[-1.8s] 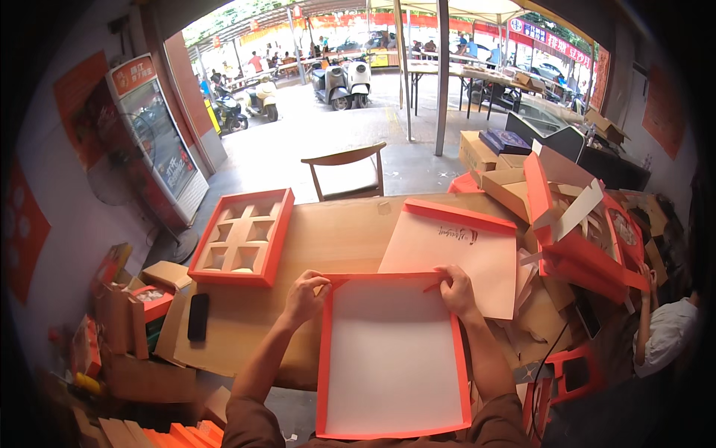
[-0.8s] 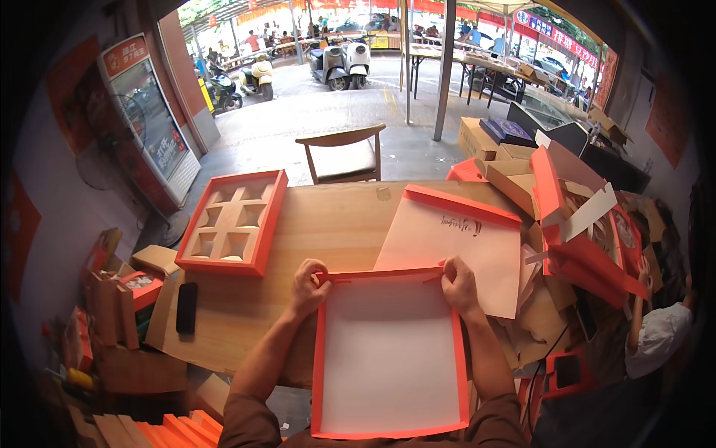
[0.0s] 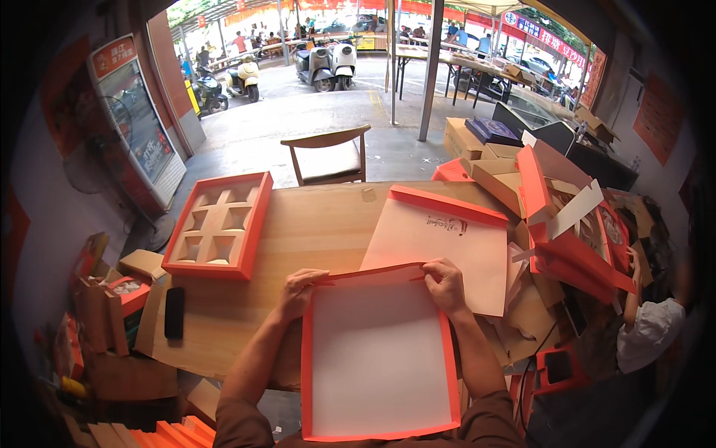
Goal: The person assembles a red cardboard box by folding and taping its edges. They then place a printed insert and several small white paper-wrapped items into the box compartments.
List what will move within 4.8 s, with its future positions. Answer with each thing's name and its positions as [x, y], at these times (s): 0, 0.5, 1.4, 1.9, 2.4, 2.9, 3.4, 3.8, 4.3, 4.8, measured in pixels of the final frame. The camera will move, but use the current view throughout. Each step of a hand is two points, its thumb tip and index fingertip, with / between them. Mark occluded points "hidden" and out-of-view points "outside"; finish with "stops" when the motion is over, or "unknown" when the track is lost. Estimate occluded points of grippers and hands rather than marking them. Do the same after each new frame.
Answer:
left hand: [311, 286]/[326, 274] [314, 286]/[319, 275] [308, 279]/[309, 274] [310, 282]/[309, 282] [328, 290]/[319, 291] stops
right hand: [429, 274]/[425, 268] [431, 274]/[427, 271] [433, 274]/[433, 264] [430, 275]/[432, 275] [428, 277]/[433, 275] [423, 281]/[434, 274] [424, 283]/[435, 274] [419, 284]/[436, 281] [422, 284]/[429, 284] [425, 282]/[429, 277]

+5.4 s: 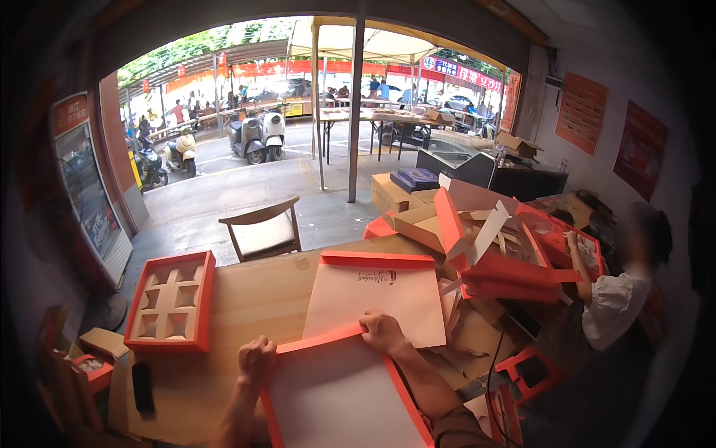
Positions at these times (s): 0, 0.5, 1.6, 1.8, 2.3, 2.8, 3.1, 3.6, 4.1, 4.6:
red box lid with white interior: [339, 398] [339, 399] [338, 408] [338, 407] [336, 410] [336, 408] [338, 409] [333, 412] [332, 408] [314, 390]
left hand: [271, 350]/[269, 353] [273, 352]/[269, 354] [266, 354]/[270, 349] [264, 352]/[269, 349] [254, 353]/[261, 351] [260, 353]/[265, 351] [262, 354]/[263, 353] [350, 335]/[345, 331] [363, 347]/[361, 343] [370, 334]/[376, 331]
right hand: [367, 331]/[367, 328] [363, 335]/[368, 331] [369, 332]/[362, 324] [372, 330]/[363, 324] [372, 329]/[366, 327] [369, 332]/[367, 324] [369, 329]/[366, 320] [369, 337]/[364, 326] [368, 333]/[368, 323] [371, 324]/[360, 314]

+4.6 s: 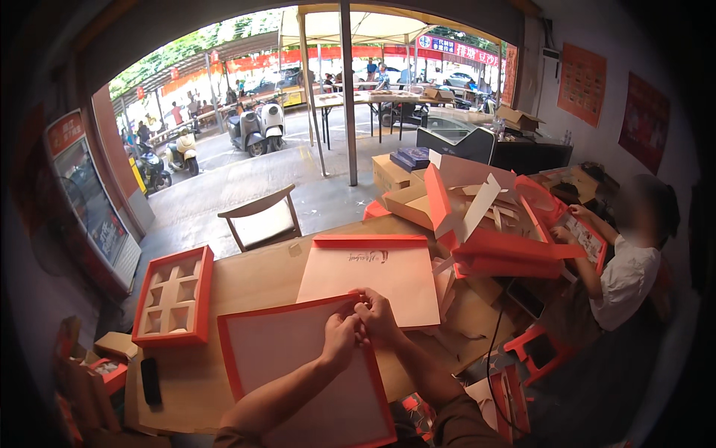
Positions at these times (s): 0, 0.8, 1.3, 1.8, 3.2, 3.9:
red box lid with white interior: [305, 375] [300, 372] [301, 383] [311, 391] [306, 383] [291, 392]
left hand: [359, 317]/[366, 314] [348, 310]/[357, 312] [345, 327]/[340, 330] [308, 321]/[310, 320] [264, 327]/[263, 304] [321, 332]/[328, 322]
right hand: [360, 307]/[350, 297] [357, 306]/[348, 294] [360, 315]/[355, 307] [359, 316]/[357, 317] [368, 328]/[372, 326] [346, 327]/[343, 320]

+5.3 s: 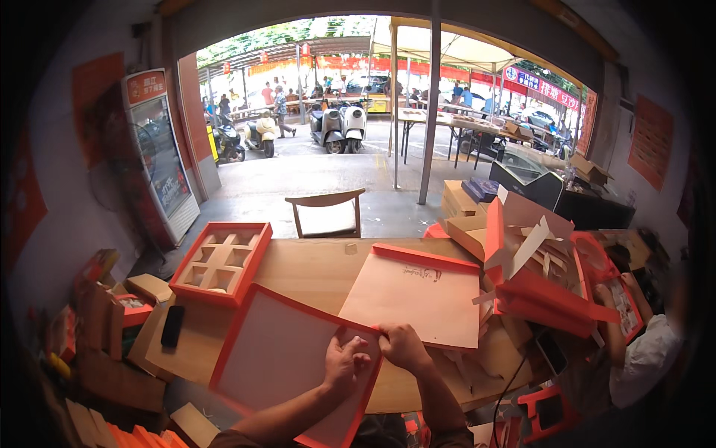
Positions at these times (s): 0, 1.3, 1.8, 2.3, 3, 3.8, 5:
red box lid with white interior: [294, 364] [302, 368] [301, 372] [299, 373] [293, 384] [297, 389] [293, 383]
left hand: [355, 335]/[353, 332] [352, 332]/[357, 329] [350, 335]/[356, 331] [342, 332]/[350, 323] [298, 315]/[297, 313] [323, 323]/[320, 324] [235, 329]/[239, 326]
right hand: [382, 336]/[373, 329] [381, 342]/[378, 340] [386, 341]/[384, 337] [386, 342]/[384, 341] [369, 418]/[362, 377] [348, 331]/[348, 319] [337, 318]/[332, 316]

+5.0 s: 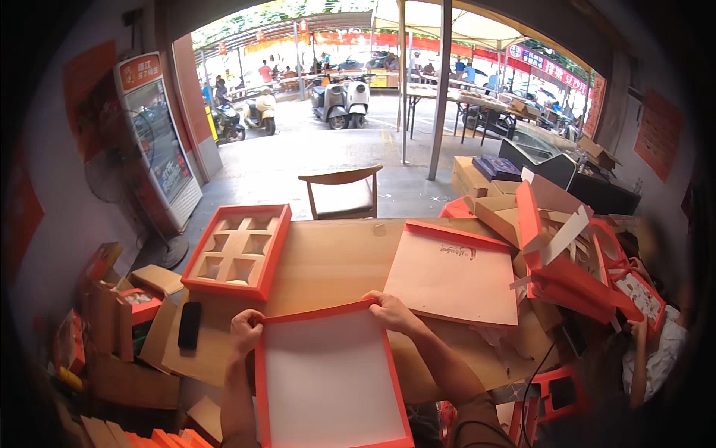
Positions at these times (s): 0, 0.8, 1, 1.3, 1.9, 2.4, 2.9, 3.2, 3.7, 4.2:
red box lid with white interior: [328, 377] [325, 373] [327, 377] [326, 377] [328, 375] [330, 360] [355, 290] [363, 278] [376, 278] [364, 290]
red box base with six-compartment insert: [237, 250] [237, 250] [237, 250] [237, 250] [237, 250] [237, 250] [241, 245] [254, 251] [282, 272] [285, 263]
left hand: [259, 323]/[262, 320] [258, 312]/[266, 316] [258, 312]/[265, 319] [256, 312]/[262, 319] [260, 313]/[270, 320] [246, 305]/[228, 290] [259, 297]/[253, 282] [292, 303]/[285, 290] [318, 332]/[310, 305] [277, 303]/[267, 282]
right hand: [374, 306]/[367, 304] [371, 295]/[362, 299] [368, 297]/[360, 303] [367, 296]/[361, 303] [368, 299]/[360, 305] [396, 287]/[383, 292] [461, 269]/[443, 261] [472, 268]/[456, 261] [477, 270]/[459, 263] [471, 268]/[455, 263]

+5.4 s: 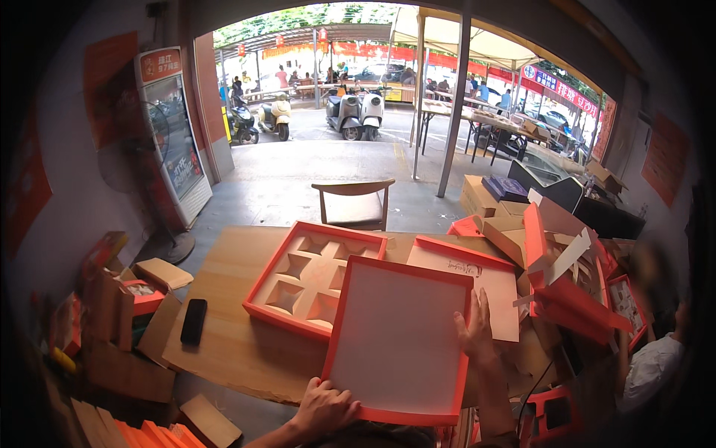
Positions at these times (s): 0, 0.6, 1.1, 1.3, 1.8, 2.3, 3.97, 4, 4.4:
red box lid with white interior: [401, 339] [431, 348] [430, 348] [431, 345] [430, 347] [439, 345] [256, 263] [253, 262] [226, 254]
left hand: [357, 404]/[342, 403] [389, 398]/[374, 396] [388, 401]/[372, 397] [388, 400]/[374, 392] [382, 415]/[364, 404] [371, 396]/[368, 384] [199, 340]/[183, 329] [195, 338]/[178, 328] [166, 324]/[153, 321]
right hand: [459, 315]/[472, 296] [450, 415]/[460, 413] [452, 420]/[459, 416] [452, 419]/[460, 417] [449, 420]/[461, 418] [450, 422]/[467, 422] [308, 357]/[299, 349] [305, 355]/[295, 348] [310, 358]/[300, 341]

